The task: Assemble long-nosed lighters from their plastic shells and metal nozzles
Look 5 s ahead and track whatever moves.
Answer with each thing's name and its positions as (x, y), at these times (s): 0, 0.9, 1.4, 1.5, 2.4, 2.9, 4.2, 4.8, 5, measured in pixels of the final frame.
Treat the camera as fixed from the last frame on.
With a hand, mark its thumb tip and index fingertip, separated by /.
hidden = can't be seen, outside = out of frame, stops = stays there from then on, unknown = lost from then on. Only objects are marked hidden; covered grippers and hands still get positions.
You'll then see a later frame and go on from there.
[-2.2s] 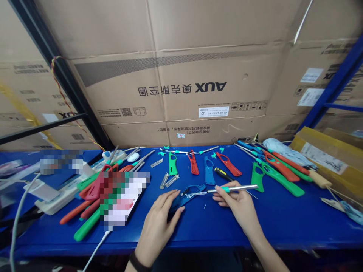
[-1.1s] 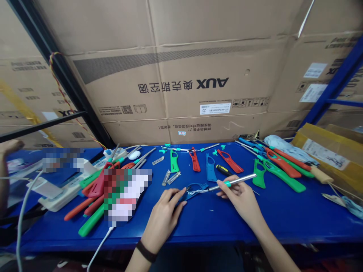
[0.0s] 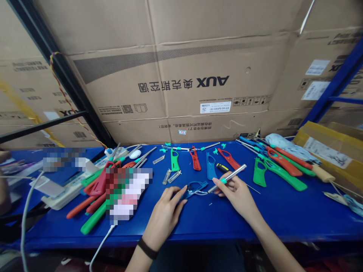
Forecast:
blue plastic lighter shell half: (186, 193) (182, 182) (184, 181) (183, 182) (185, 183) stops
metal nozzle with green collar and wires: (228, 178) (221, 172) (213, 179) (213, 179) (212, 181) hidden hidden hidden hidden
left hand: (185, 200)/(189, 186) (185, 189)/(189, 178) (190, 186)/(194, 179) (188, 187)/(194, 181) (186, 189)/(198, 183) (194, 185)/(199, 184) (194, 186)/(200, 183) (194, 187)/(200, 187) (192, 186)/(198, 187)
right hand: (215, 180)/(220, 182) (221, 153)/(224, 160) (201, 179)/(207, 178) (196, 189)/(201, 182) (205, 182)/(203, 184) (205, 186)/(203, 186) (203, 183)/(201, 184) (204, 183)/(200, 184) (206, 185)/(202, 188)

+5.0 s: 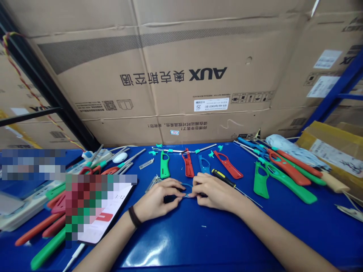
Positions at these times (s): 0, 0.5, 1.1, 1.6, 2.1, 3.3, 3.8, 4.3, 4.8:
blue plastic lighter shell half: (172, 197) (172, 192) (171, 193) (167, 193) (165, 196) stops
left hand: (181, 199)/(189, 199) (174, 197)/(176, 198) (176, 197)/(180, 195) (187, 193)/(190, 194) (187, 195)/(189, 199) (185, 193)/(190, 194) stops
right hand: (198, 197)/(193, 201) (199, 200)/(198, 191) (199, 195)/(201, 192) (199, 195)/(200, 192) (196, 194)/(196, 194) (194, 193)/(195, 193) stops

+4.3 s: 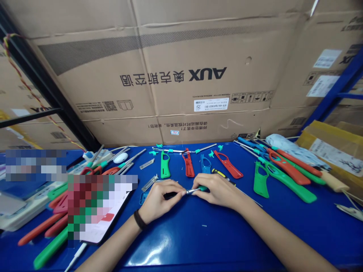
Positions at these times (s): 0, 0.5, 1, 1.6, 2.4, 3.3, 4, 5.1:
left hand: (185, 193)/(189, 194) (185, 194)/(189, 194) (185, 194)/(189, 194) (185, 195)/(188, 196) (177, 199)/(181, 186) (183, 200)/(187, 195) (182, 200)/(189, 194) (181, 199)/(186, 187)
right hand: (194, 192)/(194, 193) (194, 193)/(193, 191) (194, 193)/(193, 192) (193, 194)/(192, 194) (194, 192)/(194, 191) (193, 193)/(192, 193) (194, 195)/(189, 194) (194, 187)/(188, 188)

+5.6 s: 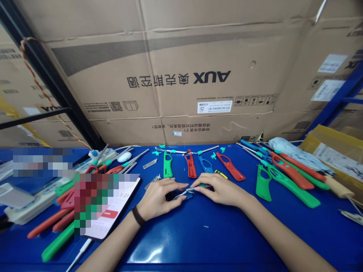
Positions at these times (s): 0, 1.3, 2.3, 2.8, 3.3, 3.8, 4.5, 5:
blue plastic lighter shell half: (171, 196) (172, 200) (174, 202) (175, 204) hidden hidden (169, 206) (168, 205)
left hand: (184, 198)/(188, 188) (185, 200)/(189, 199) (187, 202)/(191, 197) (188, 203)/(191, 199) (188, 203)/(192, 199) (188, 204)/(192, 200) (170, 216)/(171, 210) (170, 204)/(169, 207)
right hand: (197, 189)/(191, 190) (197, 199)/(197, 194) (193, 196)/(196, 195) (194, 197)/(195, 198) (194, 194)/(194, 196) (193, 197)/(191, 196) stops

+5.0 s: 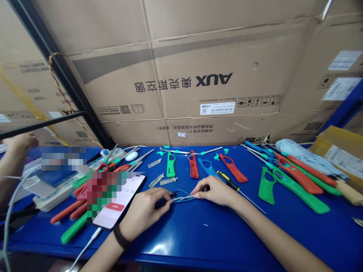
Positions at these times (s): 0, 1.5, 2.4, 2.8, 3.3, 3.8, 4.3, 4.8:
blue plastic lighter shell half: (170, 202) (169, 202) (166, 205) (167, 205) (164, 207) stops
small clear gas tank: (168, 181) (168, 181) (169, 181) (160, 201) (159, 205) stops
left hand: (171, 201)/(171, 204) (175, 201)/(179, 203) (172, 181)/(170, 180) (161, 206)/(164, 200) (161, 209)/(163, 203) stops
right hand: (195, 196)/(191, 195) (194, 196)/(190, 197) (186, 201)/(181, 200) (181, 201)/(178, 201) (177, 201)/(176, 201) (177, 202)/(176, 203) stops

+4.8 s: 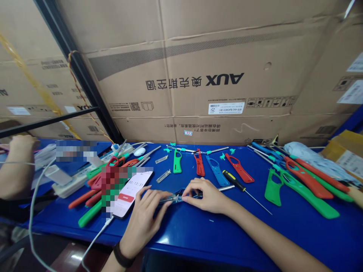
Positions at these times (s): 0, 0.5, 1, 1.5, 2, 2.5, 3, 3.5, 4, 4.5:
left hand: (169, 203)/(172, 198) (169, 202)/(172, 197) (170, 204)/(174, 199) (170, 204)/(173, 200) (170, 205)/(173, 201) (170, 208)/(173, 203) (168, 202)/(170, 197) (166, 203)/(169, 199) (173, 226)/(178, 199) (173, 229)/(176, 199)
right hand: (183, 199)/(184, 200) (184, 200)/(184, 200) (183, 199)/(183, 200) (183, 199)/(183, 200) (181, 201)/(182, 202) (180, 203)/(182, 204) (188, 208)/(185, 192) (188, 200)/(185, 199) stops

